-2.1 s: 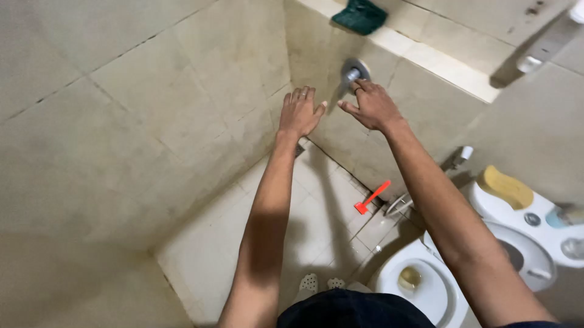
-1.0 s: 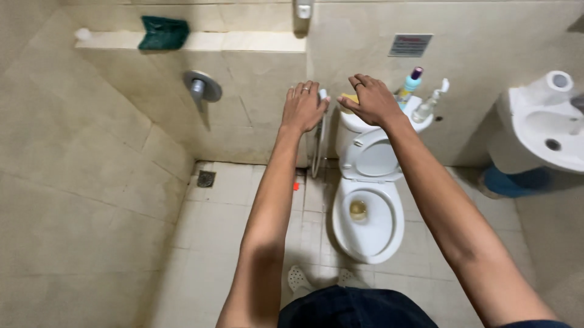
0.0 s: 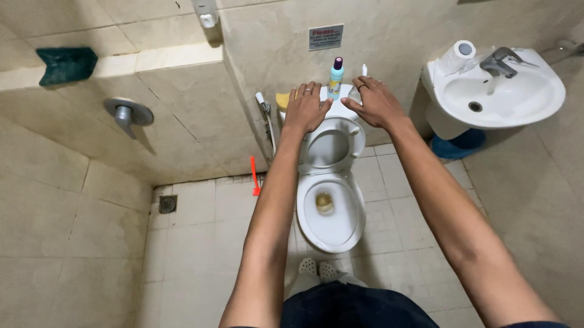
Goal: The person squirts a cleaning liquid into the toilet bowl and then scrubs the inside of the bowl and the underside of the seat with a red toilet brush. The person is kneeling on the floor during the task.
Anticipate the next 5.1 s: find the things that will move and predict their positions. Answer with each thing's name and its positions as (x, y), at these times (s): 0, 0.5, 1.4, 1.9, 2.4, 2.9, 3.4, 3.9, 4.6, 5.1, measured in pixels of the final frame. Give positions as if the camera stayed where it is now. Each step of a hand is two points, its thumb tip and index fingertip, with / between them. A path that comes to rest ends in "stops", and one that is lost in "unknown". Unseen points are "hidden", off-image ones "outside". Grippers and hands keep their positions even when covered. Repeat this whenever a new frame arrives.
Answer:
clear spray bottle with white nozzle: (360, 84) (360, 84) (360, 84) (360, 84) (360, 84) (366, 59) (365, 58) (366, 56) (353, 120) (354, 159)
left hand: (331, 100)/(319, 84) (340, 94)/(330, 79) (360, 65)/(347, 53) (363, 54)/(349, 44) (370, 53)/(361, 41) (373, 50)/(368, 31) (372, 48)/(370, 29) (375, 51)/(373, 26) (354, 91)/(351, 67) (342, 134)/(339, 112)
right hand: (343, 101)/(356, 80) (353, 97)/(368, 78) (369, 68)/(381, 50) (370, 56)/(380, 40) (370, 58)/(379, 42) (367, 50)/(371, 31) (366, 46)/(368, 30) (368, 42)/(371, 26) (350, 86)/(351, 68) (341, 125)/(342, 114)

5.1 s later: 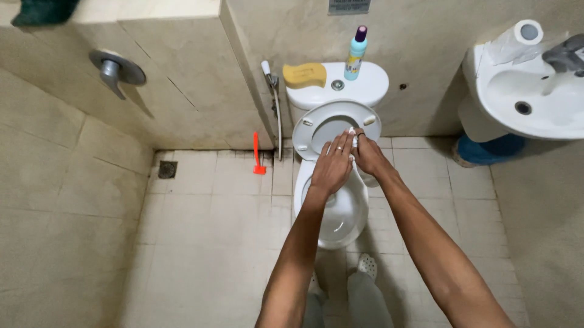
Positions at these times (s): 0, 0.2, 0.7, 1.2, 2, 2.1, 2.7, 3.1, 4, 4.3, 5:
clear spray bottle with white nozzle: (362, 170) (363, 182) (359, 188) (354, 189) (343, 175) (343, 173) (347, 161) (375, 175) (401, 162) (403, 158) (405, 143)
left hand: (350, 158)/(350, 132) (348, 167)/(348, 142) (349, 180)/(348, 159) (341, 192)/(341, 174) (336, 203)/(335, 188) (336, 203)/(335, 190) (337, 205)/(337, 192) (348, 202)/(349, 191) (360, 200)/(360, 191) (360, 197)/(362, 189) (362, 186)/(364, 180)
right hand: (350, 144)/(354, 128) (348, 154)/(350, 141) (350, 167)/(350, 153) (342, 180)/(346, 167) (338, 194)/(345, 183) (338, 195)/(346, 182) (341, 195)/(348, 186) (352, 191)/(358, 187) (364, 184)/(372, 181) (367, 180)/(372, 177) (369, 168)/(375, 166)

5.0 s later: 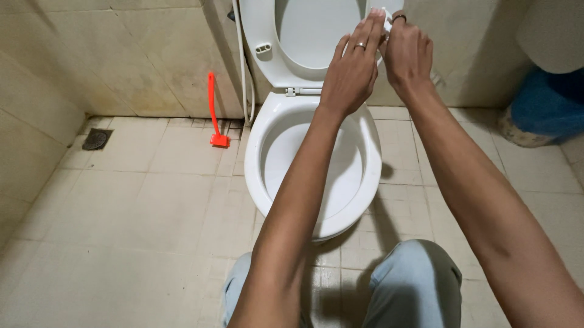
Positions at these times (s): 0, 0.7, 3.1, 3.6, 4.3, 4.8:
clear spray bottle with white nozzle: (433, 78) (434, 50) hidden (342, 41) (338, 58) (344, 71)
left hand: (371, 59)/(377, 14) (368, 38)/outside (274, 22)/outside (268, 35)/outside (264, 56)/(251, 14) (269, 71)/(256, 31)
right hand: (383, 32)/(396, 25) (383, 1)/(389, 7) unknown

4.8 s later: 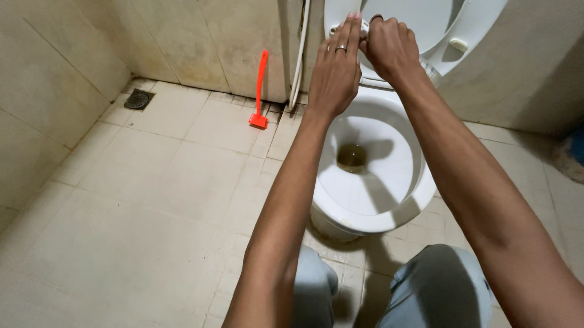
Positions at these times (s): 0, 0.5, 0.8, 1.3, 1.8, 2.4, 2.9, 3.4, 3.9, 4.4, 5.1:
clear spray bottle with white nozzle: (427, 71) (425, 83) (425, 92) (429, 98) (445, 102) (468, 109) (485, 119) (490, 126) (491, 131) (494, 135) (477, 137)
left hand: (352, 59)/(355, 16) (356, 76)/(354, 36) (357, 81)/(355, 42) (357, 89)/(358, 54) (370, 93)/(372, 61) (390, 100)/(394, 66) (407, 107)/(413, 71) (415, 109)/(423, 75) (416, 112)/(425, 78) (420, 114)/(429, 80) (420, 115)/(431, 81)
right hand: (361, 40)/(378, 38) (360, 59)/(376, 57) (359, 67)/(375, 64) (363, 77)/(377, 74) (377, 82)/(390, 79) (398, 91)/(413, 87) (414, 93)/(428, 93) (421, 96)/(434, 96) (422, 100)/(434, 99) (426, 102)/(437, 104) (427, 106)/(440, 106)

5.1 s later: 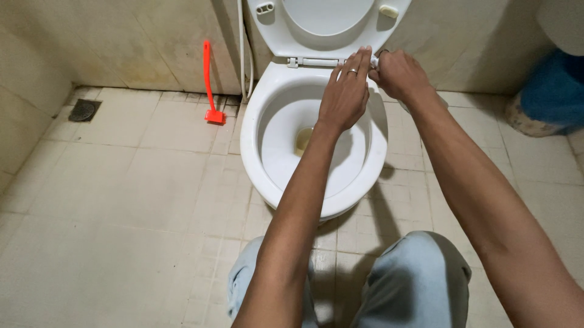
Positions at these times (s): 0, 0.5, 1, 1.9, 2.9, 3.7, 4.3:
clear spray bottle with white nozzle: (422, 101) (409, 115) (407, 133) (407, 141) (384, 144) (350, 135) (353, 142)
left hand: (362, 85)/(367, 48) (363, 96)/(369, 60) (366, 112)/(371, 79) (364, 123)/(369, 91) (333, 115)/(338, 83) (287, 130)/(292, 102) (280, 149)/(285, 118)
right hand: (371, 75)/(384, 73) (371, 85)/(384, 84) (371, 101)/(384, 97) (370, 115)/(384, 115) (342, 106)/(359, 117) (307, 123)/(319, 126) (299, 134)/(311, 131)

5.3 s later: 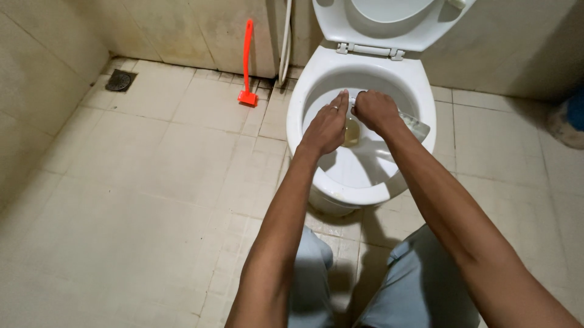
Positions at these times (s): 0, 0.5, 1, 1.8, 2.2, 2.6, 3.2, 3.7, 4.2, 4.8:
clear spray bottle with white nozzle: (410, 125) (428, 127) (447, 132) (459, 133) (443, 132) (422, 125) (391, 116) (378, 112) (378, 112) (397, 115)
left hand: (334, 122)/(343, 90) (346, 122)/(359, 88) (363, 125)/(375, 91) (368, 126)/(382, 95) (356, 124)/(369, 94) (341, 125)/(351, 88) (320, 121)/(327, 86) (312, 117)/(318, 81) (313, 118)/(318, 80) (331, 111)/(339, 70)
right hand: (354, 109)/(363, 109) (371, 111)/(379, 113) (386, 117)/(396, 118) (394, 123)/(404, 128) (377, 122)/(388, 126) (368, 111)/(375, 115) (337, 103)/(348, 101) (323, 97)/(335, 93) (324, 96)/(338, 94) (348, 87)/(359, 85)

